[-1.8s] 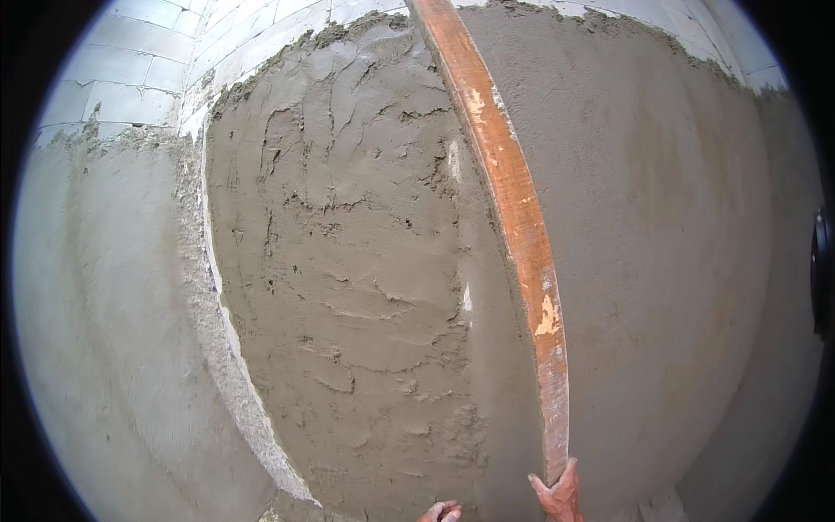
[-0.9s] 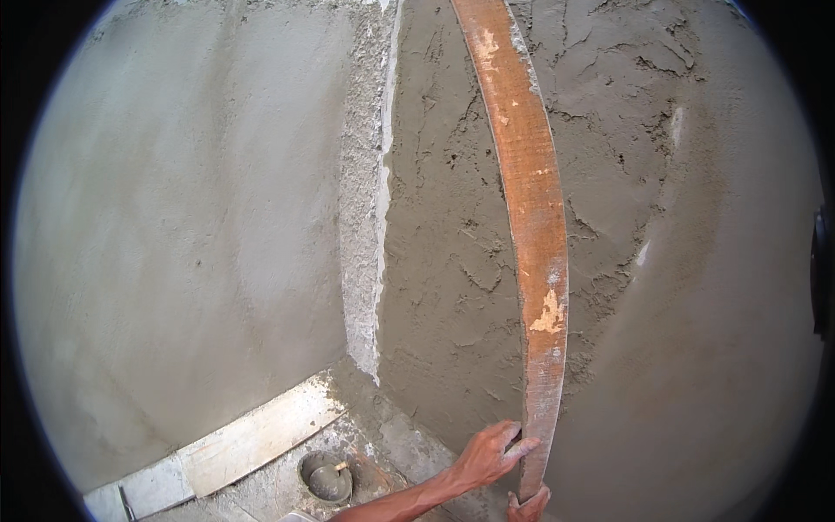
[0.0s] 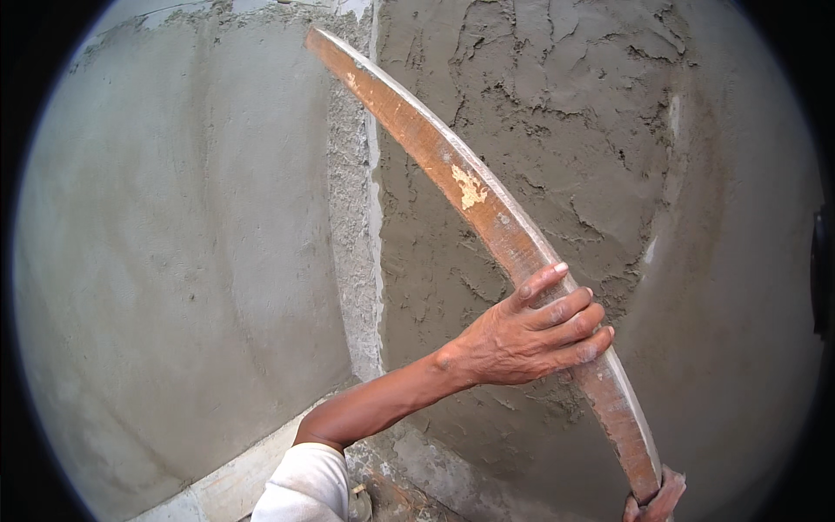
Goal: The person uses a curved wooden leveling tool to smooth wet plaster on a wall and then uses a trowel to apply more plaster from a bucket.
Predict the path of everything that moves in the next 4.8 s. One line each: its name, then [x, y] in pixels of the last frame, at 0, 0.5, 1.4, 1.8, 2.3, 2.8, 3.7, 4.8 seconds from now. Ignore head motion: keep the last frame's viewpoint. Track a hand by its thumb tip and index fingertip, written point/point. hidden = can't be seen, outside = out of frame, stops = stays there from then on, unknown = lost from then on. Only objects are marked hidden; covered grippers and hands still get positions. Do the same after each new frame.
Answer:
long wooden leveling board: [522, 257] [589, 262] [549, 220] [515, 166] [512, 148] [533, 223] [518, 123] [522, 93]
left hand: [583, 348]/[607, 334] [569, 264]/[584, 234] [531, 218]/[542, 194] [484, 159]/[495, 135] [464, 129]/[469, 104] [533, 231]/[553, 214] [480, 102]/[486, 78] [467, 59]/[479, 43]
right hand: [641, 490]/[661, 473] [691, 376]/[690, 362] [652, 319]/[651, 300] [609, 255]/[602, 232] [590, 218]/[580, 194] [637, 354]/[638, 339] [594, 211]/[588, 184] [587, 165]/[582, 138]

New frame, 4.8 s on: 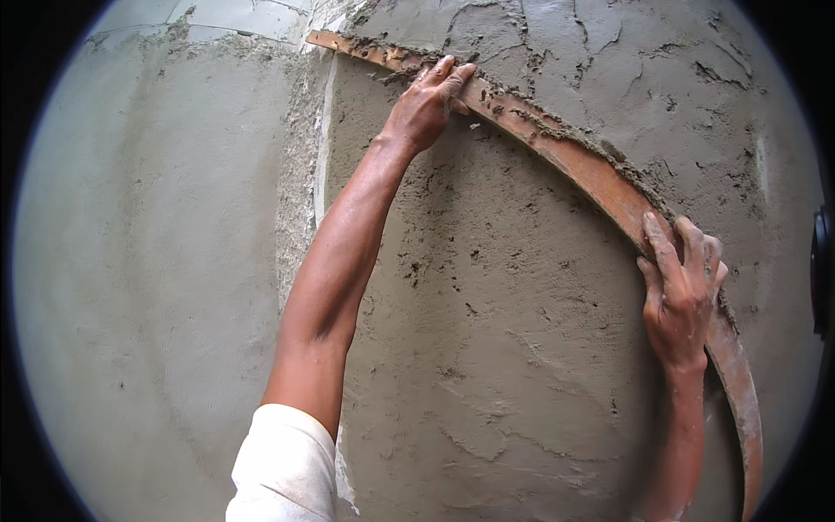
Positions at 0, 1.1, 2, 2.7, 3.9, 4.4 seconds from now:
long wooden leveling board: [548, 138] [618, 223] [633, 301] [626, 58] [586, 406] [595, 439]
left hand: [454, 89]/[473, 64] [570, 201]/[590, 158] [551, 256]/[579, 218] [525, 40]/[518, 10] [546, 403]/[564, 363] [563, 454]/[590, 414]
right hand: [655, 264]/[655, 218] [721, 387]/[732, 360] [711, 410]/[721, 391] [745, 145]/[737, 107] [691, 509]/[707, 466] [731, 510]/[736, 499]

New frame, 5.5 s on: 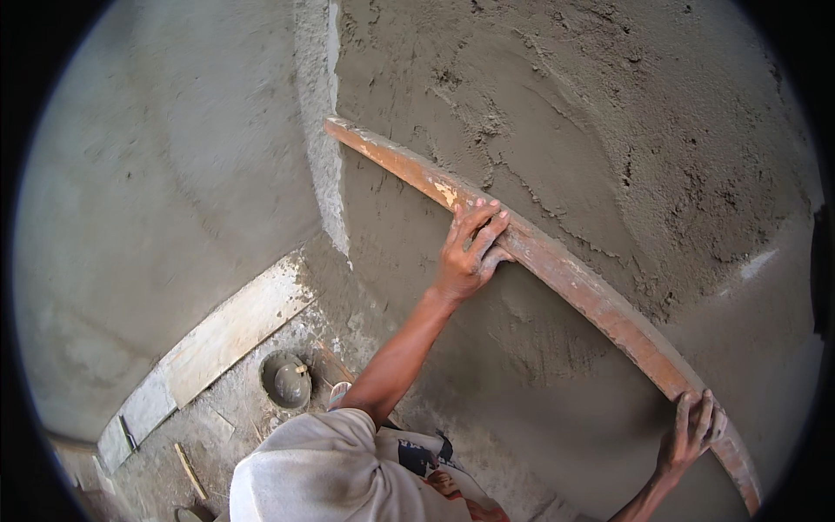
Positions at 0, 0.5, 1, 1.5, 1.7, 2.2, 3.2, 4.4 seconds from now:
long wooden leveling board: [555, 265] [481, 163] [530, 243] [487, 104] [496, 121] [524, 215] [551, 134] outside
left hand: [510, 254]/[509, 216] [410, 137]/[407, 108] [491, 226]/[489, 190] [413, 77]/[408, 44] [420, 92]/[413, 54] [475, 184]/[489, 155] [506, 104]/[526, 70] outside
right hand: [691, 408]/[691, 396] [634, 286]/[624, 266] [672, 400]/[670, 385] [658, 261]/[651, 233] [653, 286]/[645, 255] [656, 397]/[658, 380] [681, 387]/[692, 361] [738, 314]/[751, 284]

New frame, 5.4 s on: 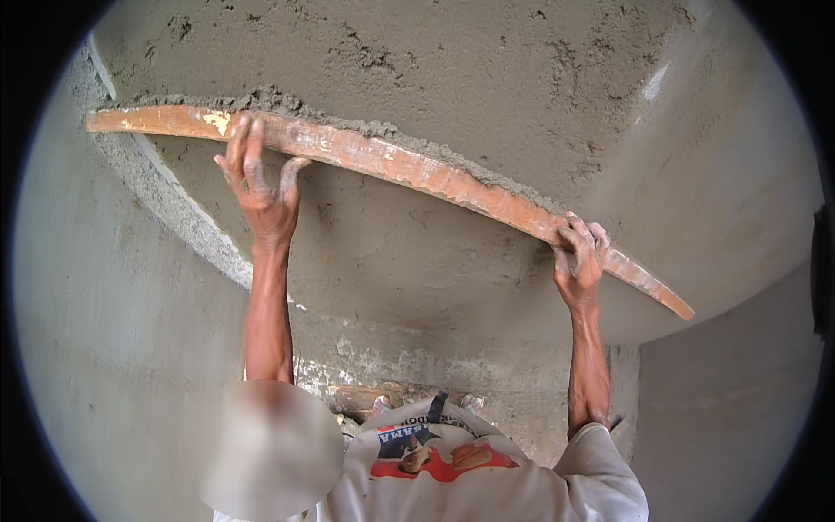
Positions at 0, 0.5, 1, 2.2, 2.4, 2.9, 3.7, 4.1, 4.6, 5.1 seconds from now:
long wooden leveling board: [391, 162] [394, 266] [462, 312] [427, 333] [421, 328] [392, 325] [396, 274] [386, 276] [401, 268] [377, 273]
left hand: [294, 156]/[253, 126] [359, 300]/[369, 316] [453, 471]/[420, 479] [377, 336]/[385, 331] [372, 331]/[378, 324] [372, 324]/[378, 315] [368, 272]/[375, 277] [338, 269]/[352, 275] [364, 264]/[369, 271] [332, 269]/[344, 273]
right hand: [563, 247]/[563, 234] [572, 300]/[561, 269] [549, 324]/[540, 306] [472, 336]/[469, 328] [468, 337]/[470, 329] [517, 332]/[509, 336] [558, 288]/[554, 295] [536, 282]/[530, 286] [557, 283]/[550, 289] [522, 282]/[517, 287]

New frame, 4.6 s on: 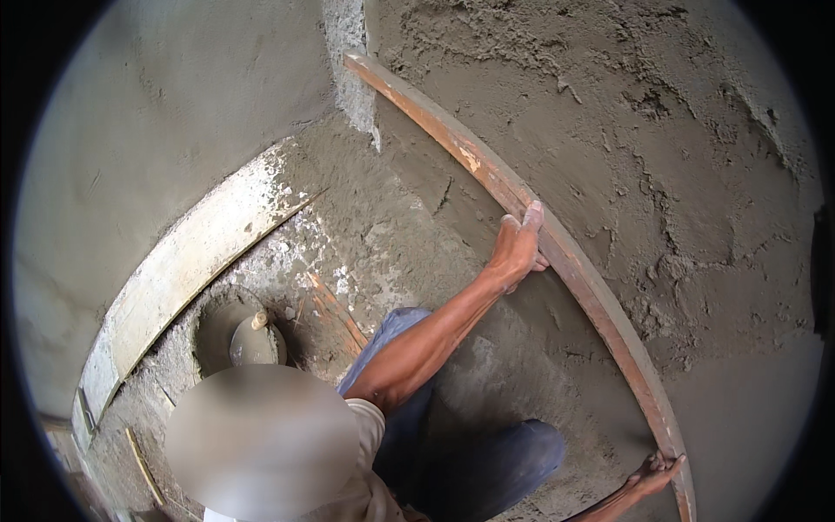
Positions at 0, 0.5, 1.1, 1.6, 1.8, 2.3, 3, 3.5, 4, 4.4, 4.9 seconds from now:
long wooden leveling board: [564, 254] [528, 230] [542, 239] [516, 237] [562, 247] [551, 239] [560, 255] [522, 256] [503, 265] [511, 271] [560, 320]
left hand: [529, 195]/[519, 220] [477, 167]/[482, 193] [491, 174]/[497, 203] [457, 165]/[469, 191] [515, 188]/[513, 213] [492, 173]/[500, 200] [506, 195]/[514, 222] [468, 187]/[479, 213] [439, 189]/[451, 214] [466, 210]/[474, 234] [415, 157]/[421, 176]
right hand: [686, 452]/[671, 452] [664, 418]/[649, 417] [667, 427]/[654, 426] [662, 406]/[650, 406] [699, 444]/[683, 448] [696, 421]/[684, 423] [692, 438]/[677, 441] [663, 411]/[653, 413] [631, 393]/[620, 395] [642, 423]/[629, 425] [611, 382]/[605, 387]

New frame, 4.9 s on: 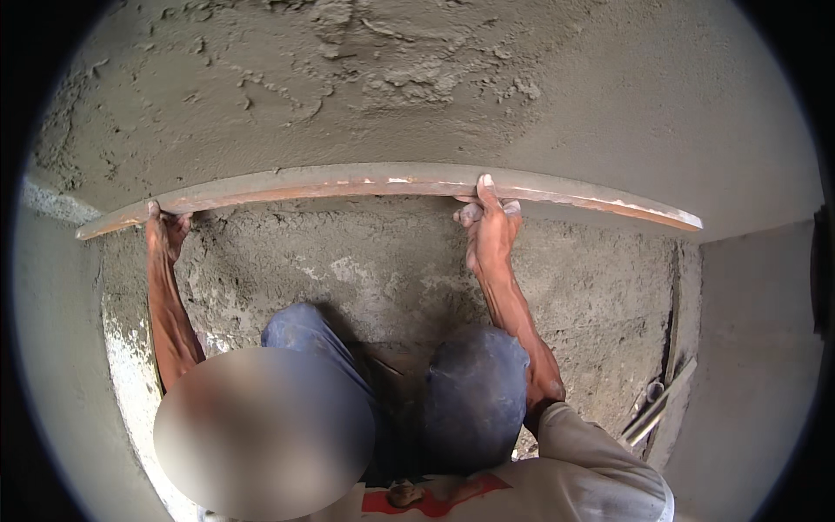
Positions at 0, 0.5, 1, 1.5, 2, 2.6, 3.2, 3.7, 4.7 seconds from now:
long wooden leveling board: [378, 180] [388, 204] [377, 209] [465, 138] [485, 97] outside outside hidden hidden
left hand: [156, 203]/[177, 207] [216, 203]/[236, 209] [217, 209]/[234, 215] [178, 162]/[213, 163] [177, 142]/[216, 134] [119, 77]/[176, 60] [135, 146]/[175, 133] [83, 81]/[122, 52] [90, 133]/[117, 114]
right hand: [487, 183]/[489, 192] [519, 210]/[512, 215] [512, 212]/[508, 217] [654, 158]/[640, 161] [711, 127]/[704, 150] unknown

